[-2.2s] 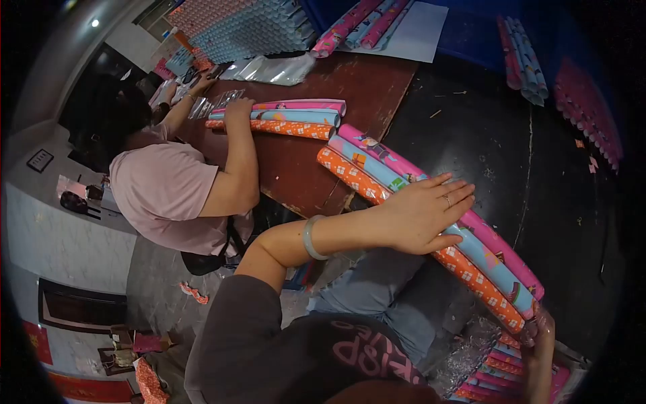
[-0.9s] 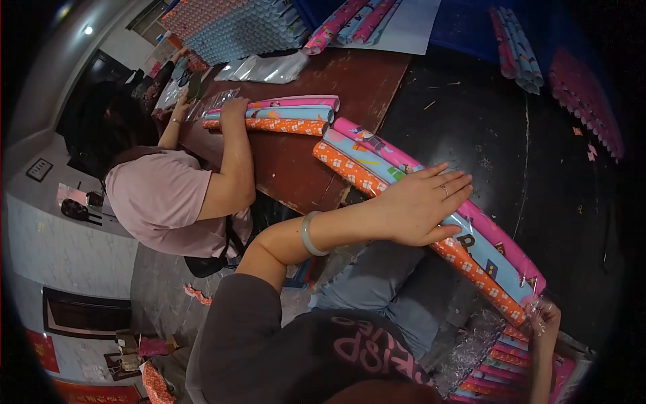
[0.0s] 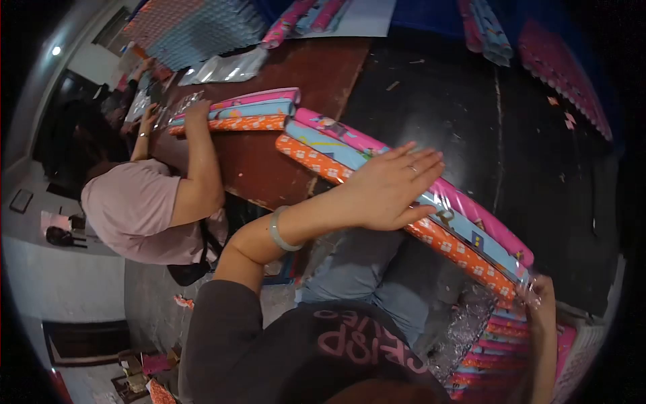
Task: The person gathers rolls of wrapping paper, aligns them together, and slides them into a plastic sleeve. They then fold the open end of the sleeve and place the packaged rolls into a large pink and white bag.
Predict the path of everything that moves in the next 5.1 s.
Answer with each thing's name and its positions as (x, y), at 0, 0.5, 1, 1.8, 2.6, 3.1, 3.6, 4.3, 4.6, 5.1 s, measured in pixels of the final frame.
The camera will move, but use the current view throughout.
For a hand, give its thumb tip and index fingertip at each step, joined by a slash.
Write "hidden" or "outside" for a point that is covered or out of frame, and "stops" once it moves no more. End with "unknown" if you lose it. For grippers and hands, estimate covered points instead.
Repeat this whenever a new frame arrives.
sleeved pack of three wrapping paper rolls: (416, 197) (411, 205) (411, 206) (412, 201) (417, 193) (413, 202) (414, 202) (432, 230) (434, 235) (424, 285)
left hand: (429, 210)/(439, 166) (430, 210)/(440, 166) (430, 209)/(442, 164) (431, 208)/(440, 167) (430, 210)/(441, 166) (426, 234)/(453, 167) (421, 244)/(449, 175) (404, 260)/(455, 195) (403, 261)/(455, 194) (388, 285)/(427, 271)
right hand: (519, 288)/(524, 286) (522, 280)/(517, 285) (518, 282)/(518, 292) (522, 281)/(517, 286) (522, 279)/(528, 282) (518, 303)/(517, 295) (509, 298)/(503, 299) (555, 361)/(552, 337) (500, 318)/(488, 323) (430, 386)/(423, 383)

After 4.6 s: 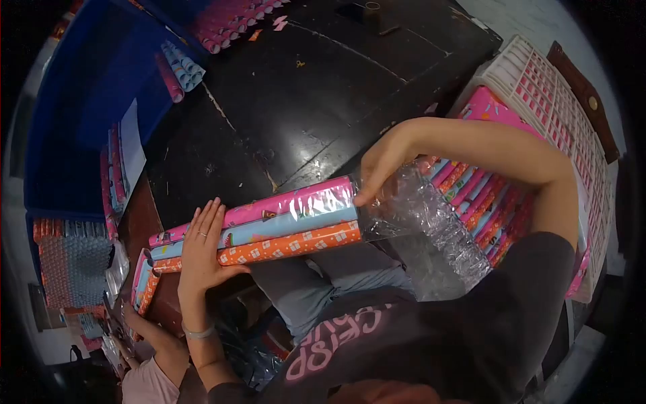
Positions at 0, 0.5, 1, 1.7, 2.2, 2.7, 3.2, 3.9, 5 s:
sleeved pack of three wrapping paper rolls: (257, 231) (302, 258) (459, 249) (486, 194) (486, 194) hidden hidden hidden hidden
bunch of orange, blue and pink wrapping paper rolls: (142, 286) (142, 286) (142, 286) (142, 286) (142, 286) (142, 286) (142, 286) (142, 298) (160, 254)
left hand: (253, 270)/(221, 205) (258, 294)/(283, 253) (475, 251)/(476, 244) (432, 247)/(432, 242) (364, 248)/(373, 238) (289, 300)/(288, 278) (165, 325)/(160, 322) (163, 314)/(159, 310) (170, 275)/(143, 261)
right hand: (356, 208)/(377, 213) (423, 296)/(420, 300) (435, 340)/(433, 337) (456, 217)/(452, 215) (449, 231)/(440, 234) (401, 253)/(393, 244) (144, 308)/(121, 300) (152, 296)/(136, 282) (180, 244)/(159, 230)

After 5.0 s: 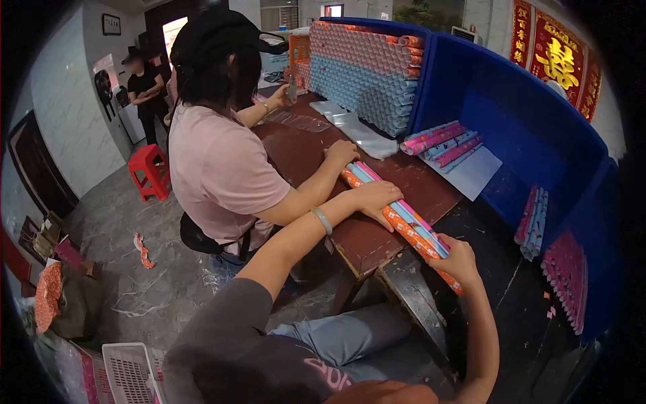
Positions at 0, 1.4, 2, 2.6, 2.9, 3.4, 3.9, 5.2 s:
bunch of orange, blue and pink wrapping paper rolls: (402, 215) (409, 223) (415, 231) (413, 229) (411, 232) (412, 230) (424, 231) (428, 243)
left hand: (389, 231)/(401, 198) (388, 236)/(397, 201) (393, 233)/(399, 201) (394, 235)/(401, 203) (395, 239)/(404, 205) (397, 235)/(403, 205) stops
right hand: (430, 263)/(438, 236) (446, 281)/(457, 252) (450, 281)/(458, 251) (450, 281)/(461, 253) (454, 283)/(463, 255) (453, 284)/(464, 255) (448, 281)/(466, 251) (538, 357)/(536, 349)

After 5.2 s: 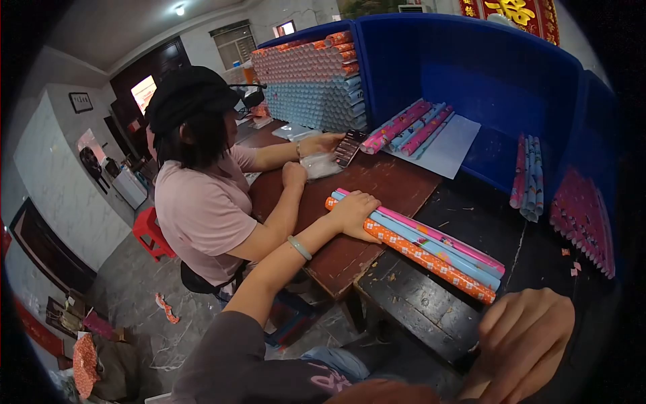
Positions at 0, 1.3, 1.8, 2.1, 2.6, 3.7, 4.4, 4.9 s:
bunch of orange, blue and pink wrapping paper rolls: (414, 238) (412, 237) (409, 237) (408, 232) (413, 234) (413, 240) (423, 255) (447, 276)
clear plastic sleeve: hidden hidden hidden hidden hidden hidden (309, 193) (321, 210)
left hand: (377, 240)/(378, 205) (377, 242)/(377, 207) (377, 241)/(375, 207) (375, 239)/(374, 208) (355, 234)/(354, 205) (320, 180)/(320, 171) (325, 216)/(315, 213) (369, 231)/(361, 225)
right hand: (495, 403)/(492, 394) (488, 402)/(479, 384) (380, 245)/(396, 205) (369, 244)/(388, 203) (372, 236)/(383, 209) (373, 234)/(385, 210) (390, 255)/(401, 226) (431, 285)/(442, 253)

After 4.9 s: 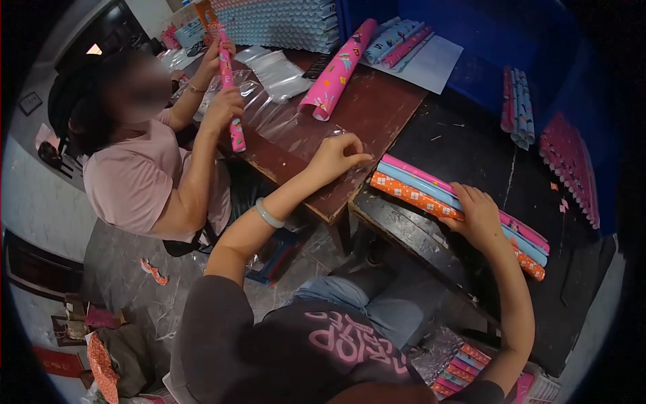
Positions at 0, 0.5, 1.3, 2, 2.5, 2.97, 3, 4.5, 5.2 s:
bunch of orange, blue and pink wrapping paper rolls: (461, 210) (457, 217) (454, 217) (453, 214) (453, 211) (450, 214) (449, 214) (457, 217) (464, 224)
clear plastic sleeve: (298, 136) (305, 132) (307, 141) (308, 145) (314, 141) (316, 139) (314, 139) (313, 147) (320, 144)
left hand: (366, 158)/(356, 151) (369, 167)/(375, 161) (362, 176)/(370, 150) (354, 182)/(362, 143) (362, 202)/(379, 158) (366, 206)/(381, 170) (365, 206)/(380, 171) (359, 196)/(378, 166) (370, 201)/(393, 170)
right hand: (444, 219)/(455, 184) (438, 232)/(446, 195) (438, 232)/(446, 196) (435, 226)/(447, 190) (435, 228)/(445, 191) (395, 214)/(403, 175) (390, 211)/(397, 173) (397, 209)/(402, 179) (397, 205)/(407, 174)

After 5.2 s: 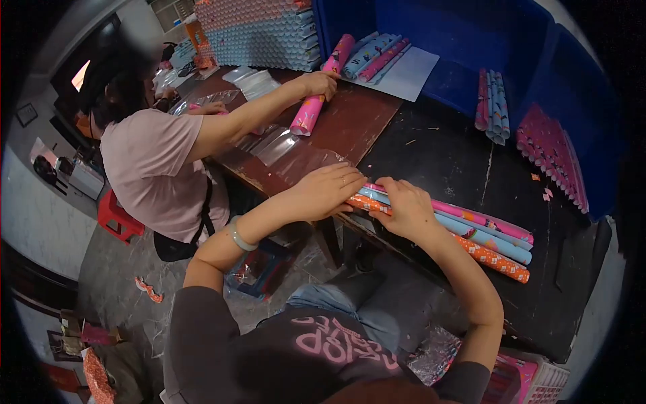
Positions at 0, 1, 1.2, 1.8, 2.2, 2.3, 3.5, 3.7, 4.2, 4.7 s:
bunch of orange, blue and pink wrapping paper rolls: (439, 224) (429, 218) (426, 217) (421, 220) (436, 228) (430, 223) (397, 213) (405, 231) (447, 264) (441, 238)
clear plastic sleeve: (298, 162) (314, 164) (318, 167) (324, 173) (360, 191) (363, 192) (391, 211) (399, 228) (444, 261) (460, 250)
left hand: (349, 211)/(367, 180) (390, 224)/(406, 191) (396, 237)/(422, 193) (413, 245)/(428, 218) (399, 239)/(415, 202) (405, 240)/(418, 207) (409, 254)/(418, 220) (399, 256)/(422, 227) (418, 261)/(453, 233) (419, 251)/(443, 214)
right hand: (374, 212)/(381, 183) (491, 272)/(505, 239) (489, 272)/(506, 241) (478, 284)/(497, 252) (493, 292)/(511, 262) (490, 289)/(508, 257) (488, 265)/(488, 234) (502, 292)/(491, 269) (471, 306)/(479, 281) (526, 294)/(519, 301)

